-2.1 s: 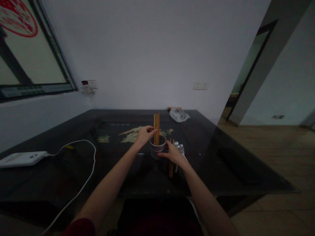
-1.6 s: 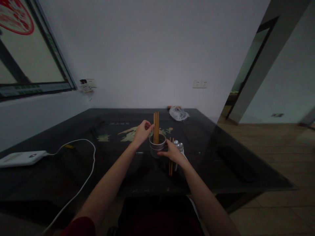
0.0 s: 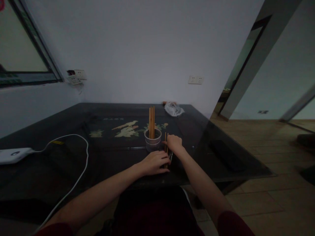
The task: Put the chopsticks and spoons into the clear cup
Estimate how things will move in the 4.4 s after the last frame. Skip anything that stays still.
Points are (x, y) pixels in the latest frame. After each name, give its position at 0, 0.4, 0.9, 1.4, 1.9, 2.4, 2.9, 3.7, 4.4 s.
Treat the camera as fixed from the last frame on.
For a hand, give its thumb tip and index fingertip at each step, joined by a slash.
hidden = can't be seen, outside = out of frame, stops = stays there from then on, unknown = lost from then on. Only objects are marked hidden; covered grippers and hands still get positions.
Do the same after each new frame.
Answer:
bunch of wooden chopsticks: (166, 147) (167, 146) (166, 144) (167, 136) (168, 133) stops
left hand: (169, 172)/(169, 165) (169, 171)/(168, 166) (169, 170)/(168, 167) (167, 158)/(170, 153) (166, 157)/(169, 153) (166, 156)/(169, 155) (165, 156)/(168, 154) (152, 143)/(156, 141) (153, 150)/(152, 135)
right hand: (162, 142)/(168, 140) (164, 143)/(167, 142) (163, 140)/(166, 140) (167, 132)/(168, 135) (166, 130)/(168, 132) (165, 131)/(166, 131) (166, 135)/(166, 133) (167, 135)/(167, 134) (167, 132)/(168, 134)

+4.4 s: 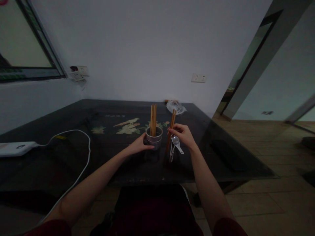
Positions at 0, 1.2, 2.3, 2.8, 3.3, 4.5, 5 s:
bunch of wooden chopsticks: (170, 132) (161, 117) (158, 120) stops
left hand: (154, 147)/(153, 133) (155, 146)/(152, 133) (155, 146)/(152, 133) (154, 146)/(152, 133) (155, 146)/(152, 134) (154, 146)/(152, 133) (146, 132)/(142, 123)
right hand: (168, 130)/(170, 132) (158, 118)/(159, 118) (156, 122)/(157, 123) (156, 120)/(157, 123) (156, 120)/(158, 123) (164, 120)/(165, 121) (179, 128)/(180, 136)

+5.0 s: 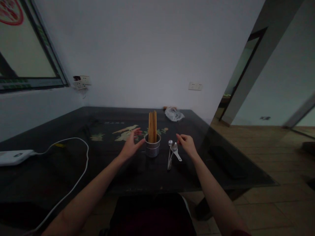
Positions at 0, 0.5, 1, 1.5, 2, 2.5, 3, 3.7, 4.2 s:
metal spoon with wide handle: (169, 154) (169, 154) (169, 154) (171, 155) (171, 155) (171, 153) (164, 134) (146, 125) (150, 129)
left hand: (144, 139)/(141, 130) (181, 173)/(180, 171) (177, 148)/(177, 147) (174, 152)/(171, 147) (174, 153)/(172, 155) (175, 151)/(175, 153) (166, 132)/(164, 135) (148, 125)/(145, 124) (151, 130)/(150, 132)
right hand: (177, 135)/(179, 143) (176, 136)/(178, 144) (179, 138)/(179, 144) (177, 144)/(180, 150) (176, 146)/(180, 152) (178, 140)/(182, 149) (183, 128)/(180, 141) (152, 154)/(156, 143) (150, 154)/(154, 139)

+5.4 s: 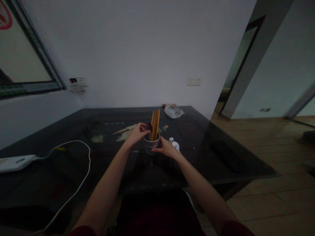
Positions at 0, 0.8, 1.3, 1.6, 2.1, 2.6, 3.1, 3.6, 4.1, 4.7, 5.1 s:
metal spoon with thin handle: (171, 141) (171, 141) (171, 141) (171, 141) (169, 152) (168, 152) (168, 152) (165, 144) (166, 137) (153, 122) (152, 129)
left hand: (149, 131)/(146, 127) (142, 133)/(143, 132) (146, 136)/(147, 135) (144, 144)/(148, 139) (149, 151)/(152, 141) (153, 152)/(153, 140) (153, 152)/(153, 141) (153, 152)/(153, 142) (153, 152)/(153, 140) stops
right hand: (152, 151)/(155, 138) (154, 151)/(157, 140) (156, 151)/(157, 139) (168, 137)/(169, 133) (170, 145)/(173, 143) (169, 146)/(172, 142) (169, 144)/(171, 142) (167, 136)/(168, 139) (171, 127)/(172, 130) (162, 115)/(165, 118) (157, 122)/(159, 126)

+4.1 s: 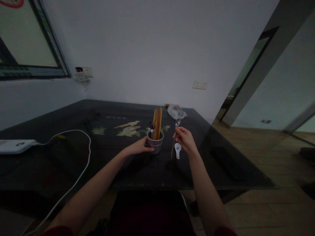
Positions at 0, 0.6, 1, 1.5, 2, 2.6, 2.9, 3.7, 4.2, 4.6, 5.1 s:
metal spoon with thin handle: (175, 138) (167, 121) (161, 128) (162, 129) (162, 130) (163, 129) (162, 130) (162, 130) (162, 130) (164, 127) (164, 127)
left hand: (154, 150)/(155, 139) (155, 150)/(155, 138) (155, 149)/(155, 138) (155, 150)/(155, 137) (155, 149)/(155, 137) (155, 149)/(155, 137) (155, 149)/(155, 137) (156, 150)/(155, 137) (155, 149)/(155, 137) (155, 150)/(155, 136) (131, 118)/(131, 117)
right hand: (176, 128)/(176, 131) (169, 115)/(171, 118) (163, 121)/(164, 126) (163, 125)/(164, 129) (163, 126)/(164, 131) (163, 126)/(165, 131) (163, 126)/(165, 131) (162, 127)/(164, 130) (161, 128)/(163, 130) (169, 123)/(170, 127) (178, 132)/(178, 138)

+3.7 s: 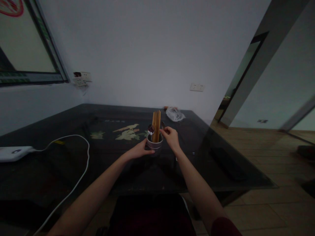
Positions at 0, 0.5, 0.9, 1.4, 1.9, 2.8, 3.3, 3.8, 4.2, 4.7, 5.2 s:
white ceramic soup spoon: (177, 154) (177, 154) (177, 154) (177, 154) (177, 154) (178, 153) (177, 155) (180, 153) (159, 125) (156, 132) (158, 137)
left hand: (155, 152)/(154, 140) (154, 152)/(154, 140) (154, 153)/(154, 139) (130, 122)/(130, 120) (186, 152)/(188, 150) (175, 150)/(172, 149) (175, 151)/(172, 151) (178, 147)/(177, 149) (157, 120)/(156, 123) (154, 130)/(153, 132) (155, 135)/(153, 137)
right hand: (160, 129)/(162, 133) (159, 131)/(162, 132) (168, 125)/(169, 129) (177, 134)/(177, 140) (179, 143)/(179, 144) (178, 146)/(181, 150) (180, 145)/(182, 151) (182, 138)/(182, 143) (165, 150)/(164, 143) (155, 155)/(158, 142) (152, 154)/(156, 141)

